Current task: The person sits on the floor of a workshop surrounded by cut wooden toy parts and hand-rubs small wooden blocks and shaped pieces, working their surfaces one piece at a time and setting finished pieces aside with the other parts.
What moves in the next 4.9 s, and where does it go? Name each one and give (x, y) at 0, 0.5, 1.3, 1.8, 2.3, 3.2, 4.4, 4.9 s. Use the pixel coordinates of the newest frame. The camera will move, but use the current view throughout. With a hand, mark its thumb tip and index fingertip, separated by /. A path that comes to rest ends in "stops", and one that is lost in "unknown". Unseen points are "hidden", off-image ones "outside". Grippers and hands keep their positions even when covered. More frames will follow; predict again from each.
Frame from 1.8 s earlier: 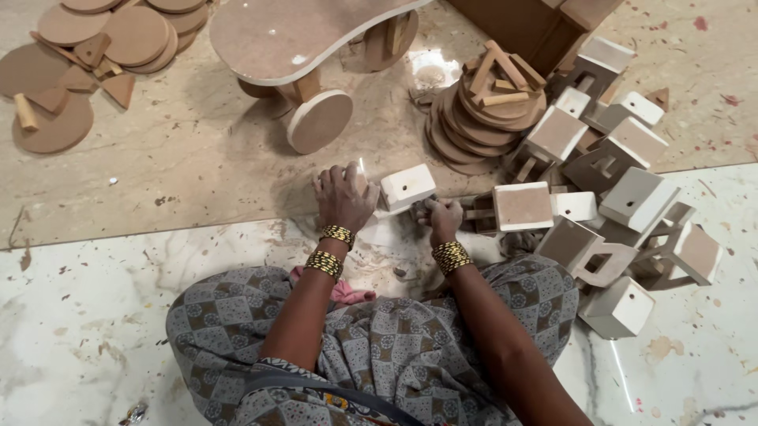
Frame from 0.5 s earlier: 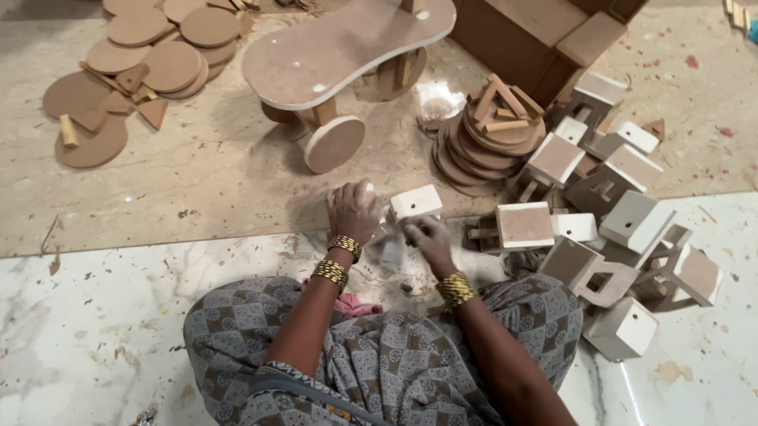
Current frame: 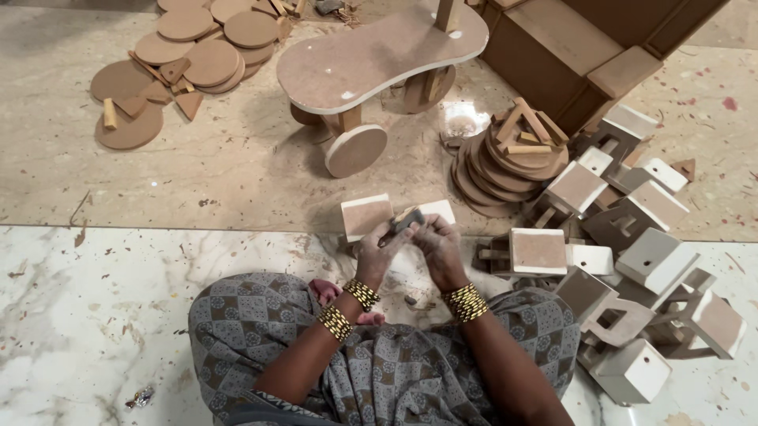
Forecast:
wooden toy train engine with white front: (397, 227) (398, 221) (402, 221) (403, 218) (404, 216) (403, 214) (407, 211) (409, 207)
small gray sandpaper piece: (406, 220) (350, 205) (380, 199) hidden hidden hidden (371, 194) (346, 196)
left hand: (410, 231)/(402, 227) (353, 205)/(344, 205) (379, 221)/(379, 200) (379, 206)/(379, 198) (391, 227)/(393, 217) (384, 192)/(385, 188) (362, 204)/(369, 191) (350, 194)/(344, 194)
right hand: (418, 224)/(420, 221) (397, 225)/(386, 217) (396, 232)/(390, 224) (396, 229)/(392, 220) (398, 227)/(395, 214) (396, 225)/(393, 221) (401, 220)/(400, 212) (405, 217)/(402, 213)

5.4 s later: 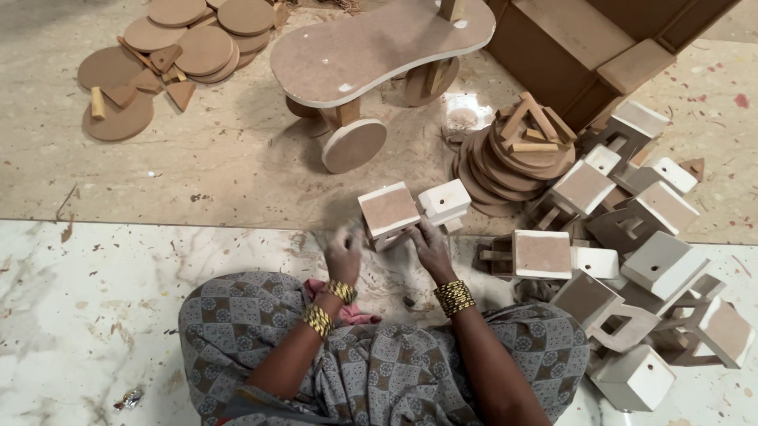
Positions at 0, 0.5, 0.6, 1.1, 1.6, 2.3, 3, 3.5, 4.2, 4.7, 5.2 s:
wooden toy train engine with white front: (415, 215) (416, 217) (416, 220) (419, 223) (420, 224) (424, 232) (420, 222) (424, 221) (425, 225) (420, 219) (407, 227)
small gray sandpaper piece: (351, 235) (370, 207) (375, 201) (390, 193) (405, 185) (398, 235) (442, 213) (427, 220) (427, 226) (427, 200) (469, 212)
left hand: (357, 229)/(354, 229) (368, 230)/(370, 225) (366, 209)/(366, 204) (381, 195)/(381, 193) (401, 198)/(400, 192) (390, 247)/(383, 233) (419, 240)/(408, 178) (417, 237)/(413, 184) (415, 236)/(415, 184) (417, 237)/(409, 182) (404, 242)/(393, 189)
right hand: (410, 227)/(409, 222) (410, 230)/(407, 228) (409, 232)/(405, 227) (407, 230)/(404, 228) (405, 231)/(405, 229) (421, 235)/(420, 230) (444, 213)/(449, 205) (426, 224)/(424, 217) (426, 233)/(422, 228) (427, 202)/(426, 197) (467, 214)/(472, 213)

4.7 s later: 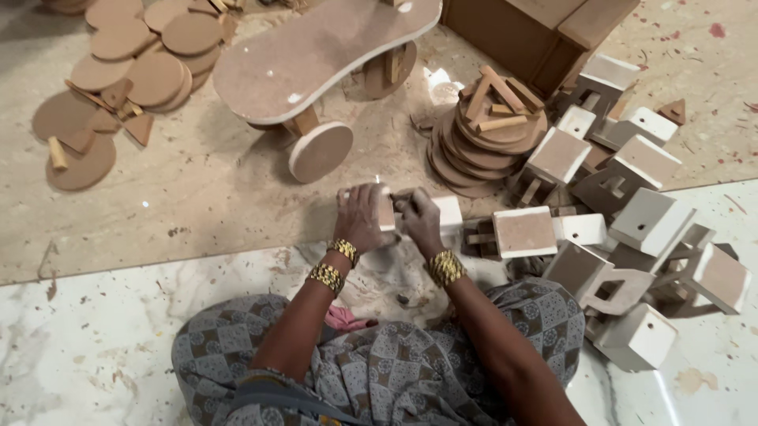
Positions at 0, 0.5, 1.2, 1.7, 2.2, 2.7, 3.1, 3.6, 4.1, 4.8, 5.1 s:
wooden toy train engine with white front: (398, 221) (386, 232) (391, 228) (369, 231) (362, 228) (383, 215) (385, 228) (372, 226) (371, 224) (375, 217) (378, 219)
small gray sandpaper piece: (403, 200) (447, 205) (425, 230) (450, 208) (453, 201) (441, 209) (426, 221) (427, 222) (408, 242) (423, 210) (412, 240)
left hand: (399, 240)/(380, 185) (385, 247)/(365, 195) (395, 245)/(371, 194) (425, 258)/(412, 204) (415, 235)/(414, 183) (408, 214)/(376, 176) (407, 226)/(368, 186) (396, 201)/(353, 177) (397, 205)/(351, 176) (390, 173)/(343, 154) (394, 175)/(348, 161)
right hand: (402, 201)/(401, 197) (444, 208)/(450, 205) (433, 240)/(430, 227) (452, 209)/(446, 214) (454, 207)/(450, 208) (437, 213)/(433, 213) (423, 227)/(418, 222) (430, 227)/(431, 225) (410, 244)/(419, 240) (422, 217)/(422, 216) (407, 236)/(409, 238)

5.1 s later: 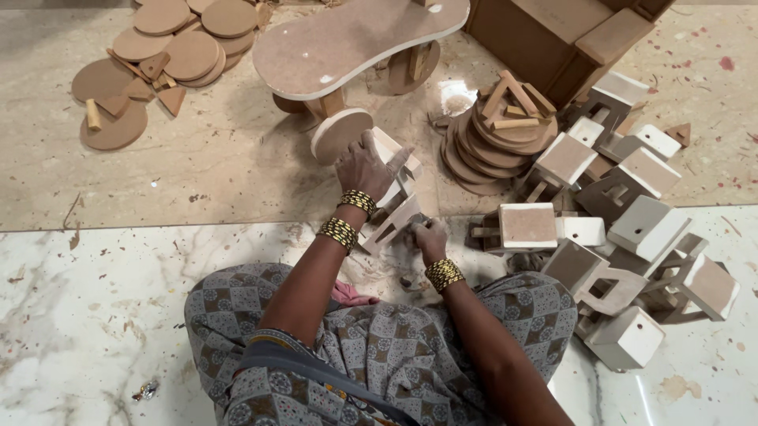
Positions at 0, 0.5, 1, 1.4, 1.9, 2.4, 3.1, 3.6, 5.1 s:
wooden toy train engine with white front: (390, 193) (388, 191) (384, 192) (385, 194) (388, 196) (404, 204) (407, 203) (402, 204) (370, 191)
small gray sandpaper piece: (418, 221) (391, 222) (418, 205) (390, 237) (436, 198) (433, 208) (429, 190) (448, 205) (417, 208)
left hand: (409, 151)/(367, 136) (405, 145)/(359, 133) (403, 146)/(361, 134) (402, 143)/(360, 137) (406, 152)/(362, 135) (420, 183)/(408, 158) (414, 176)/(404, 166) (407, 168)/(399, 159) (358, 152)/(357, 147)
right hand: (414, 217)/(415, 220) (389, 232)/(391, 227) (416, 204)/(419, 199) (386, 246)/(387, 236) (431, 199)/(431, 200) (429, 211)/(430, 212) (426, 193)/(420, 195) (444, 216)/(445, 211) (411, 206)/(415, 206)

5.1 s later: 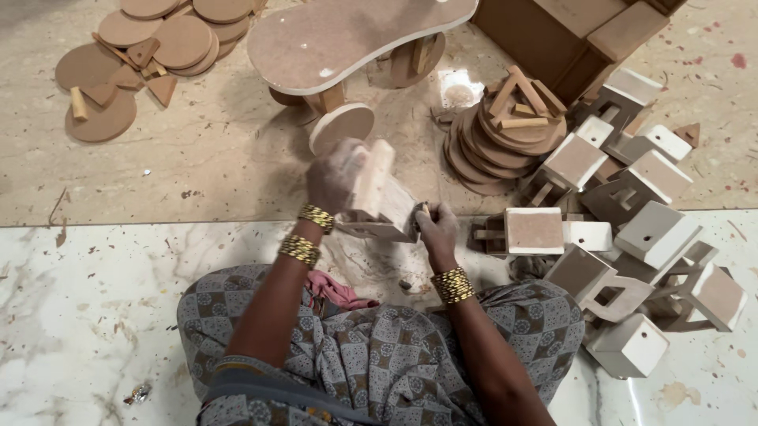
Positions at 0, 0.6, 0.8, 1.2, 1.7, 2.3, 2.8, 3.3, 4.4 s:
wooden toy train engine with white front: (374, 196) (409, 211) (399, 214) (397, 212) (388, 205) (382, 205) (418, 197) (390, 211) (410, 195)
small gray sandpaper piece: (422, 212) (439, 173) (416, 200) (429, 169) (421, 181) (436, 197) (410, 199) (440, 199) (416, 200)
left hand: (361, 155)/(361, 149) (415, 169)/(408, 167) (411, 170)/(404, 168) (410, 169)/(402, 168) (395, 170)/(381, 149) (387, 177)/(361, 141) (406, 194)/(403, 163) (342, 184)/(324, 178) (387, 171)/(381, 163)
right hand: (415, 210)/(419, 210) (447, 172)/(449, 164) (414, 194)/(418, 194) (432, 170)/(434, 162) (431, 179)/(432, 169) (437, 197)/(445, 182) (413, 209)/(414, 194) (441, 200)/(446, 189) (417, 203)/(413, 198)

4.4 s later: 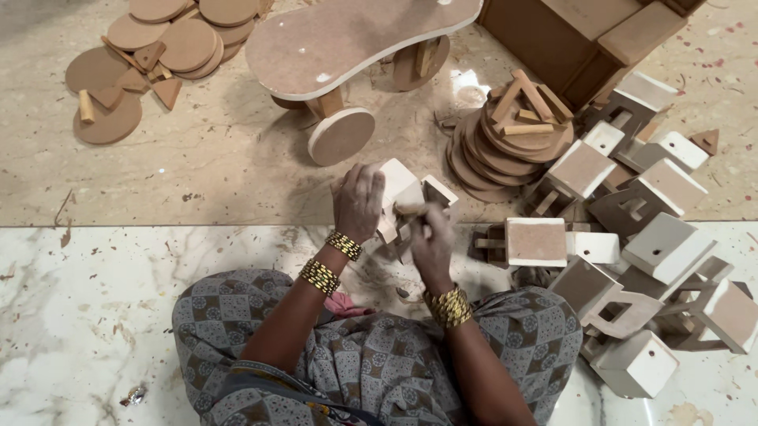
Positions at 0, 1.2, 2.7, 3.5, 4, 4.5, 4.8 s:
wooden toy train engine with white front: (404, 204) (412, 212) (413, 222) (408, 221) (401, 214) (395, 210) (396, 206)
small gray sandpaper piece: (409, 209) (415, 239) (443, 236) (440, 232) (371, 240) (354, 250) (376, 251)
left hand: (380, 178)/(375, 170) (424, 193)/(388, 168) (416, 195)/(381, 175) (373, 260)/(348, 225) (373, 251)/(350, 206) (368, 251)/(352, 221) (368, 254)/(352, 222)
right hand: (410, 212)/(405, 208) (418, 242)/(418, 238) (436, 238)/(445, 239) (441, 228)/(441, 224) (374, 249)/(369, 240) (356, 257)/(352, 247) (362, 226)/(360, 216)

